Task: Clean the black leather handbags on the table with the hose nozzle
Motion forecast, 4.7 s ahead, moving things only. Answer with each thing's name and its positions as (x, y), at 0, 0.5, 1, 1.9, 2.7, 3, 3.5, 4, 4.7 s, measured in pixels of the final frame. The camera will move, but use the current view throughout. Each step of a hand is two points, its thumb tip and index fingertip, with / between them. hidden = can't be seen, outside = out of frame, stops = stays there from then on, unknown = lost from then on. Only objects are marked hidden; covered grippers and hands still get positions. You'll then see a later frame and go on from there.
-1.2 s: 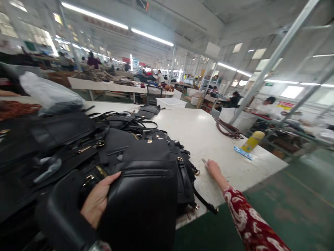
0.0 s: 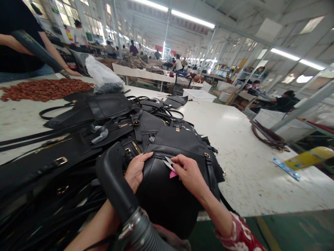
pink thread snips: (172, 167) (172, 162) (169, 166) (169, 166) (166, 163) (166, 164) (165, 164) (166, 161) (163, 163)
right hand: (175, 165)/(170, 165) (177, 163)/(171, 158) (170, 170)/(167, 166) (170, 169)/(166, 164) (172, 166)/(167, 163) (171, 167)/(166, 163) (171, 168)/(165, 164) (171, 163)/(166, 162) (168, 168)/(163, 165)

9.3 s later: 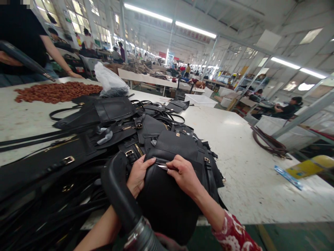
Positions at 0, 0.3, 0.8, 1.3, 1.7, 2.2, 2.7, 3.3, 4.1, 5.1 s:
pink thread snips: (164, 167) (164, 167) (166, 164) (167, 168) (166, 165) (155, 150) (154, 150) (171, 148) (159, 149) (156, 148)
left hand: (157, 159)/(156, 155) (156, 160)/(156, 156) (157, 161)/(157, 156) (158, 169)/(158, 157) (158, 168)/(157, 156) (150, 156)/(150, 148) (150, 157)/(150, 150) (137, 154)/(149, 152) (149, 157)/(148, 149) (149, 157)/(148, 149)
right hand: (169, 171)/(166, 170) (169, 172)/(166, 171) (170, 169)/(167, 167) (171, 172)/(167, 170) (171, 169)/(167, 169) (158, 154)/(156, 153) (158, 154)/(155, 153) (170, 148)/(169, 144) (161, 152)/(158, 149) (159, 151)/(157, 150)

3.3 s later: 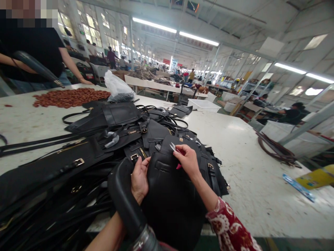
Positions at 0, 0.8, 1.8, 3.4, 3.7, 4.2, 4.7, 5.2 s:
black hose nozzle: (122, 194) (122, 194) (122, 194) (124, 187) (148, 187) (167, 179) (181, 178) (165, 179)
pink thread snips: (176, 153) (164, 153) (162, 152) (250, 191) stops
black leather handbag panel: (171, 199) (171, 198) (170, 197) hidden (164, 210) (172, 191) (161, 198) (155, 205)
left hand: (143, 157)/(155, 156) (154, 161)/(154, 153) (155, 161)/(154, 153) unknown
right hand: (175, 153)/(174, 149) (166, 156)/(164, 154) (165, 156)/(162, 154) (111, 239)/(123, 184) (156, 224)/(147, 177) (181, 215)/(168, 180) (187, 207)/(179, 166) (170, 200)/(163, 166)

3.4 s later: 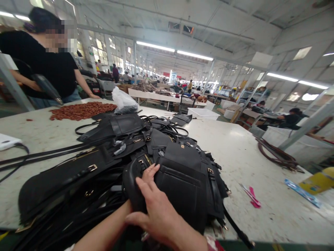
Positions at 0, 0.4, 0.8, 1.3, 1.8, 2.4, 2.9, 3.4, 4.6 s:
black hose nozzle: (136, 185) (156, 183) (171, 179) (183, 178) (171, 181) (164, 171) (191, 175) (187, 189) (190, 185)
black leather handbag panel: hidden (170, 207) (175, 191) (166, 198) (161, 204) (165, 200) (167, 201) (168, 205) hidden
right hand: (128, 225)/(136, 182) (163, 212)/(156, 174) (184, 207)/(172, 179) (189, 200)/(181, 167) (174, 196)/(167, 168) (163, 188)/(163, 162) (188, 188)/(193, 160) (185, 198)/(183, 172) (190, 197)/(191, 170)

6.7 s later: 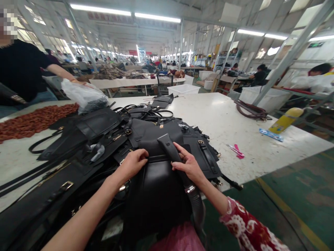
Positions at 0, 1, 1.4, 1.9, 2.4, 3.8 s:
left hand: (147, 162)/(149, 159) (141, 163)/(146, 160) (149, 164)/(150, 167) (147, 159)/(147, 160) (158, 167)/(157, 171) (147, 163)/(148, 166)

